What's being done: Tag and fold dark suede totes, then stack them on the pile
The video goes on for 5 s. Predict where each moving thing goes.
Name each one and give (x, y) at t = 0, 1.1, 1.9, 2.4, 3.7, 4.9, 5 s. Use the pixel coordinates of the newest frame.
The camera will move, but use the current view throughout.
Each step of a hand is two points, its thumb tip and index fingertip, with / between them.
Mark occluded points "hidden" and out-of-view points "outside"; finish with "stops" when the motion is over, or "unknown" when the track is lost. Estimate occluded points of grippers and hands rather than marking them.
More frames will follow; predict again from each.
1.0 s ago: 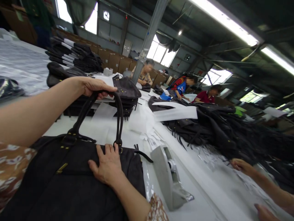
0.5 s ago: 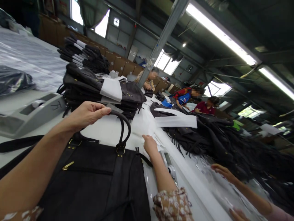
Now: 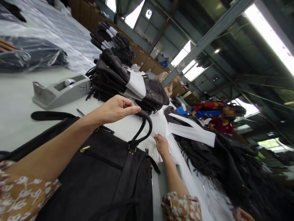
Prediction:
dark suede tote bag: (99, 175) (91, 189) (87, 151) (76, 149) (97, 190) (101, 188) (95, 192)
small white tag strip: (155, 136) (131, 163) (137, 114) (142, 98) (141, 99) (145, 101) (144, 103)
left hand: (140, 109)/(132, 116) (145, 103)/(131, 107) (142, 107)/(137, 110) unknown
right hand: (156, 137)/(154, 136) (130, 144)/(127, 150) (130, 117)/(134, 116) (138, 107)/(138, 104) (146, 97)/(142, 99) (154, 103)/(148, 106) (152, 104)/(146, 106)

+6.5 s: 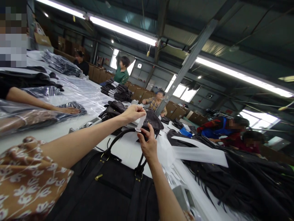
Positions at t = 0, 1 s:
dark suede tote bag: (110, 193) (104, 201)
small white tag strip: (140, 123) (130, 139)
left hand: (145, 114)/(145, 116) (120, 154)/(117, 145)
right hand: (137, 135)/(140, 127) (132, 150)/(132, 149)

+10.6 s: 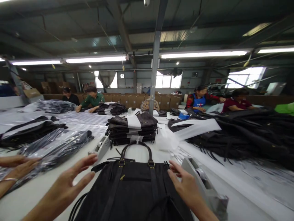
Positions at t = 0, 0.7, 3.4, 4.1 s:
dark suede tote bag: (133, 195) (135, 179) (124, 174) (116, 171)
left hand: (98, 170)/(99, 158) (113, 169)/(108, 163) (106, 168)/(104, 176) (105, 164)/(107, 172)
right hand: (170, 169)/(170, 161) (148, 156)/(153, 161) (108, 164)/(109, 169) (109, 161)/(110, 161)

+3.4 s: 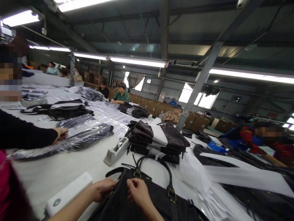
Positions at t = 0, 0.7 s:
dark suede tote bag: (145, 206) (136, 195)
right hand: (127, 179)/(127, 184) (129, 176)/(128, 174)

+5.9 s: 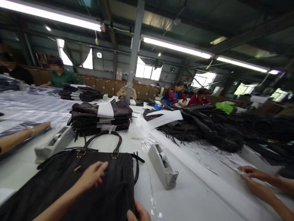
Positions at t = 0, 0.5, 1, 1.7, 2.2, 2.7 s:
dark suede tote bag: hidden (88, 186) (92, 182) (93, 178) (85, 201) (85, 215)

